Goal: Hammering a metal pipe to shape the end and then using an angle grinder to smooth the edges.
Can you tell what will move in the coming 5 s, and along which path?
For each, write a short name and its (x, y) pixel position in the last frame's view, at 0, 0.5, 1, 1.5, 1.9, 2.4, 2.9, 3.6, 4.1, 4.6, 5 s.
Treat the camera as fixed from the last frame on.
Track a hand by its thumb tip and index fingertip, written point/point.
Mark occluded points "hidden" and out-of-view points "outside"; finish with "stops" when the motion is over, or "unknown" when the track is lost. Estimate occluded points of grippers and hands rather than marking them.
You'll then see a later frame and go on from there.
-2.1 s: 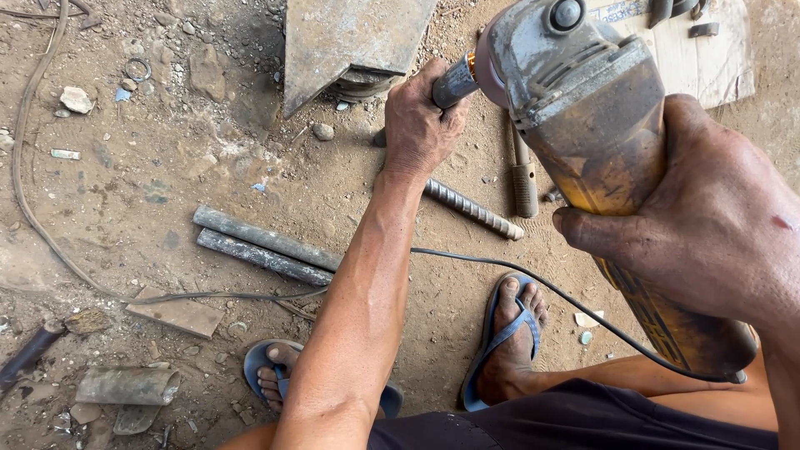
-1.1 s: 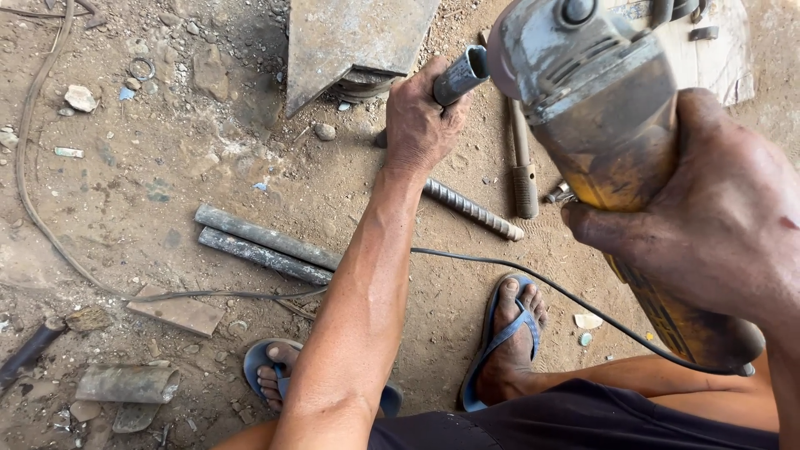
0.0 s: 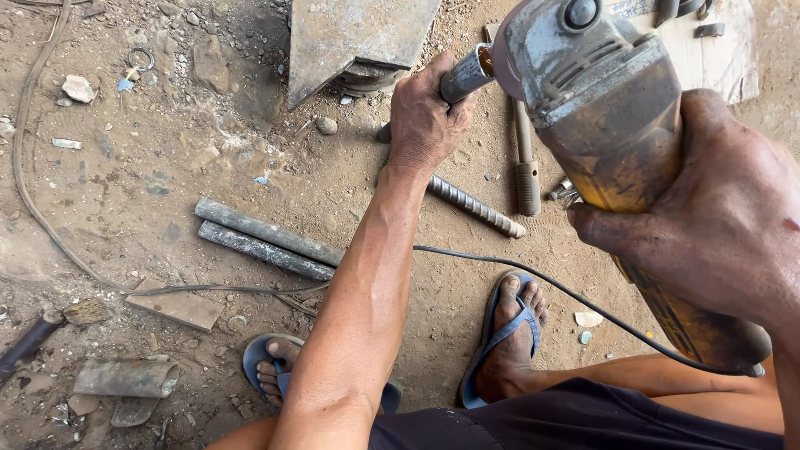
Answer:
yellow and gray angle grinder: (625, 171) (623, 174) (620, 177) (673, 156) (674, 153) (628, 137) (613, 139) (607, 140) (607, 139) (621, 135) (604, 140)
gray metal pipe: (456, 84) (456, 86) (455, 87) (430, 45) (445, 66) (459, 82) (457, 84) (452, 83) stops
left hand: (471, 82)/(459, 90) (470, 85)/(458, 93) (466, 88)/(459, 91) (415, 48)/(436, 43) (451, 67)/(439, 68) (460, 81)/(462, 93) (458, 69)/(460, 98) (459, 91)/(460, 80) (461, 94)/(456, 86) (462, 84)/(456, 80) (454, 72)/(458, 93)
right hand: (579, 215)/(665, 157) (579, 217)/(661, 153) (576, 220)/(646, 162) (603, 196)/(665, 100) (604, 186)/(673, 81) (582, 190)/(643, 109) (566, 187)/(640, 120) (563, 189)/(638, 128) (561, 189)/(638, 123) (565, 183)/(614, 84) (561, 189)/(635, 120)

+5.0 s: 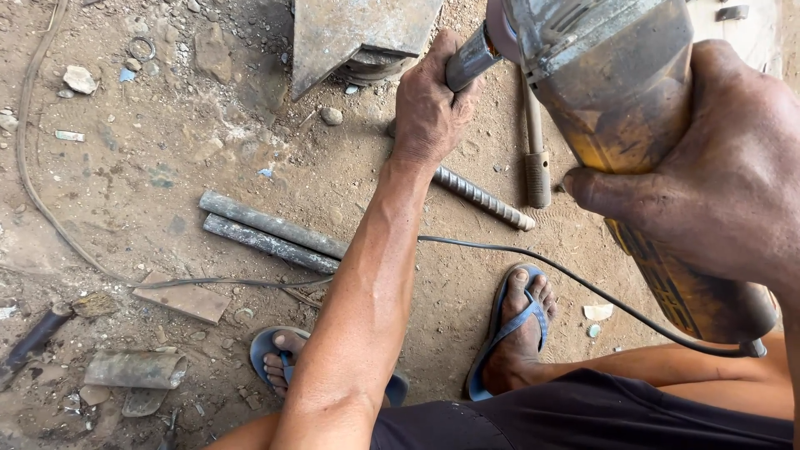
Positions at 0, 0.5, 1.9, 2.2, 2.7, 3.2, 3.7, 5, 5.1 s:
yellow and gray angle grinder: (628, 129) (630, 130) (701, 111) (686, 121) (630, 125) (629, 123) (621, 128) (652, 140) (640, 145)
gray metal pipe: (464, 66) (465, 67) (425, 10) (461, 62) (462, 67) (460, 68) (455, 65) (445, 61) (442, 62)
left hand: (467, 59)/(471, 80) (468, 77)/(469, 80) (445, 19)/(434, 13) (485, 60)/(469, 71) (473, 68)/(464, 76) (474, 78)/(466, 77) (475, 69)/(462, 80) (457, 64)/(444, 86) (462, 62)/(448, 80)
right hand: (580, 181)/(661, 107) (581, 178)/(660, 99) (600, 149)/(609, 36) (616, 171)/(648, 56) (578, 176)/(652, 95) (574, 173)/(649, 93) (573, 177)/(650, 103) (576, 181)/(604, 89) (569, 192)/(602, 98)

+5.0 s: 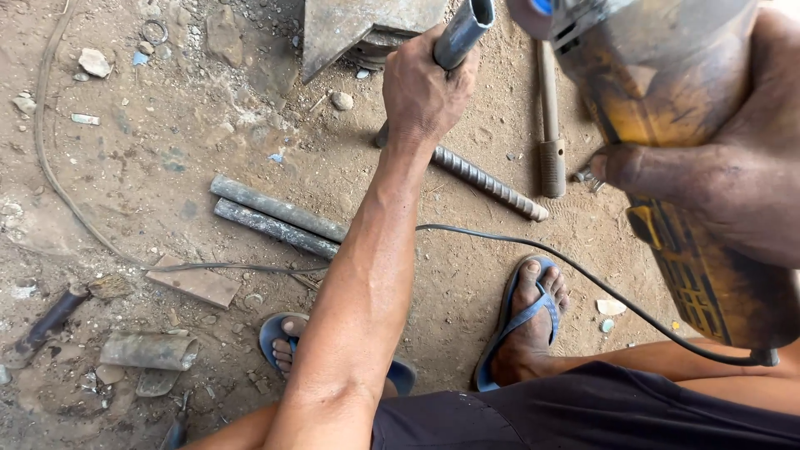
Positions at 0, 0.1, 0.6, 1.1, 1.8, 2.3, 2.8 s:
yellow and gray angle grinder: (675, 115) (662, 121) (638, 126) stops
right hand: (591, 160)/(623, 61) (583, 171)/(621, 72) (578, 174)/(628, 82) (581, 174)/(636, 90) (579, 174)/(626, 84) (580, 173)/(630, 80) (580, 173)/(623, 83)

